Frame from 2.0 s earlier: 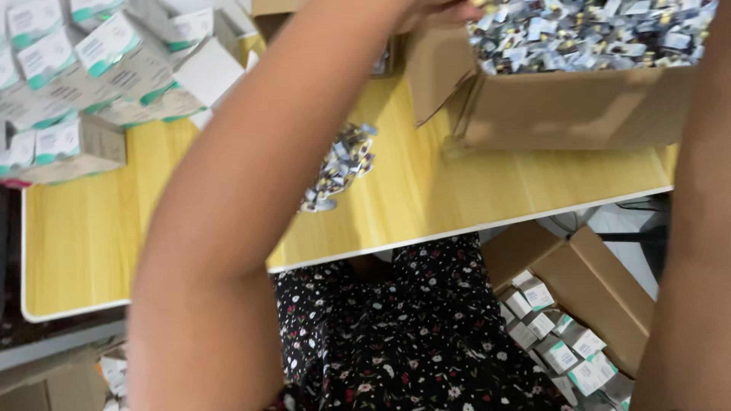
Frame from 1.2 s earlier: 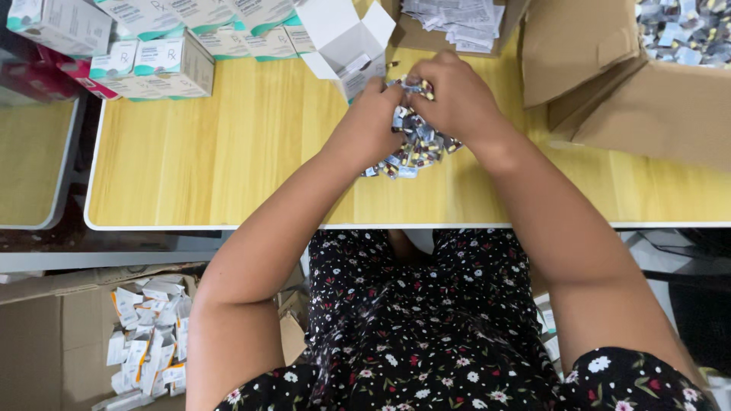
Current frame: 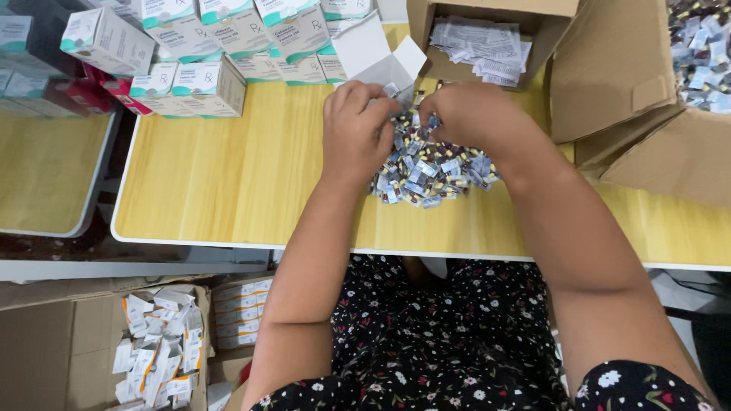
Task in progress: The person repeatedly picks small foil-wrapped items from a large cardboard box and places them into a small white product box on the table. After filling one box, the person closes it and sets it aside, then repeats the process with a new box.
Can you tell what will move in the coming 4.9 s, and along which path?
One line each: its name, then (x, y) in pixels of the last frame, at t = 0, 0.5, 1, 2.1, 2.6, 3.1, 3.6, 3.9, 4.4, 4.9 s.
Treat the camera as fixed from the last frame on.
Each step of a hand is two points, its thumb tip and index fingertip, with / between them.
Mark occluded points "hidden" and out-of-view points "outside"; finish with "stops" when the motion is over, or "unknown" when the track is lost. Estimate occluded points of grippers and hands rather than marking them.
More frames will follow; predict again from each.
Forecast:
foil-wrapped capsule: (431, 121) (444, 100) hidden hidden hidden hidden hidden hidden hidden hidden
left hand: (387, 120)/(396, 106) (387, 124)/(393, 116) (410, 161)/(413, 138) (382, 92)/(372, 73) (400, 180)/(402, 160) (413, 72)/(400, 61) (410, 202)/(411, 151) (416, 157)/(420, 146) (420, 163)/(430, 145) (427, 159)/(436, 149)
right hand: (432, 142)/(424, 121) (431, 114)/(429, 104) (436, 118)/(433, 92) (413, 144)/(408, 120) (420, 113)/(416, 99) (427, 166)/(414, 135) (415, 119)/(415, 101) (445, 80)/(442, 64) (441, 118)/(435, 112) (435, 63)/(444, 45)

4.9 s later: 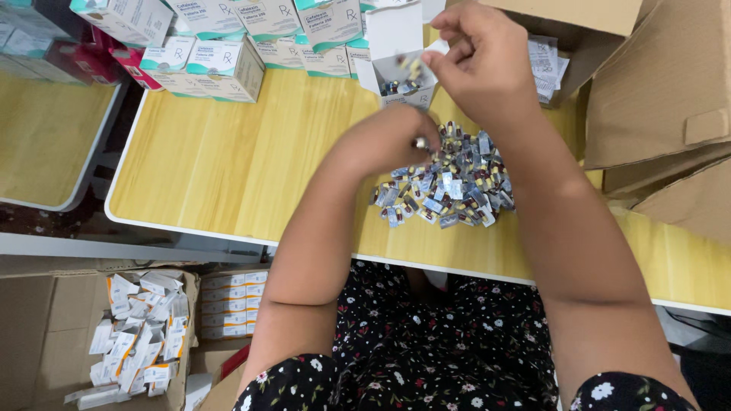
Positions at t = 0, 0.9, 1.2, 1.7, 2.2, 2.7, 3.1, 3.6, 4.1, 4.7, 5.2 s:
foil-wrapped capsule: hidden hidden hidden hidden hidden hidden hidden hidden (445, 124) (445, 58) hidden
left hand: (424, 158)/(434, 147) (416, 163)/(429, 123) (434, 153)/(446, 135) (428, 70)/(428, 56) (402, 82)/(400, 74) (412, 146)/(429, 127) (410, 149)/(427, 142) (395, 63)/(399, 58) (411, 162)/(428, 134) (423, 138)/(431, 132) (356, 116)/(347, 102)
right hand: (433, 57)/(442, 38) (455, 101)/(451, 93) (444, 70)/(446, 46) (510, 144)/(500, 113) (461, 94)/(464, 78) (470, 121)/(468, 102) (464, 104)/(462, 91) (445, 97)/(446, 72) (440, 138)/(437, 124) (433, 75)/(447, 63) (421, 74)/(440, 30)

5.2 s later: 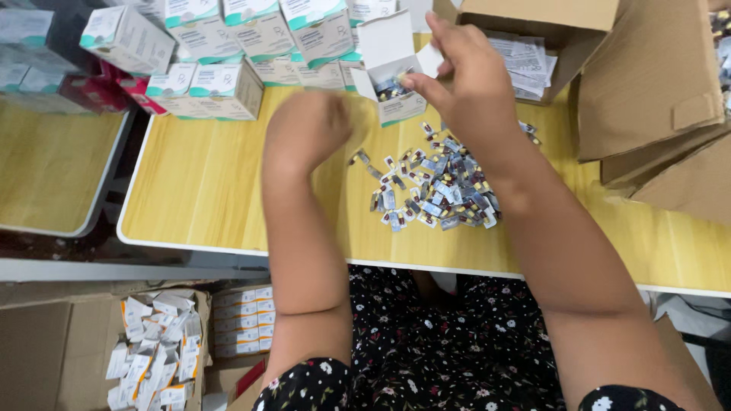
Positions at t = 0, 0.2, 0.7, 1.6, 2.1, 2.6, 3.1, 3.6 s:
foil-wrapped capsule: (360, 156) (353, 157) (394, 132) hidden hidden hidden hidden hidden
left hand: (349, 126)/(340, 112) (355, 175)/(343, 139) (393, 135)/(401, 128) (422, 171)/(433, 149) (406, 165)/(414, 159) (389, 74)/(385, 61) (402, 175)/(405, 157) (386, 75)/(384, 54)
right hand: (410, 84)/(427, 42) (439, 100)/(437, 79) (425, 138)/(419, 122) (471, 161)/(461, 131) (406, 82)/(415, 42) (429, 167)/(408, 125) (413, 91)/(407, 84) (436, 137)/(422, 123)

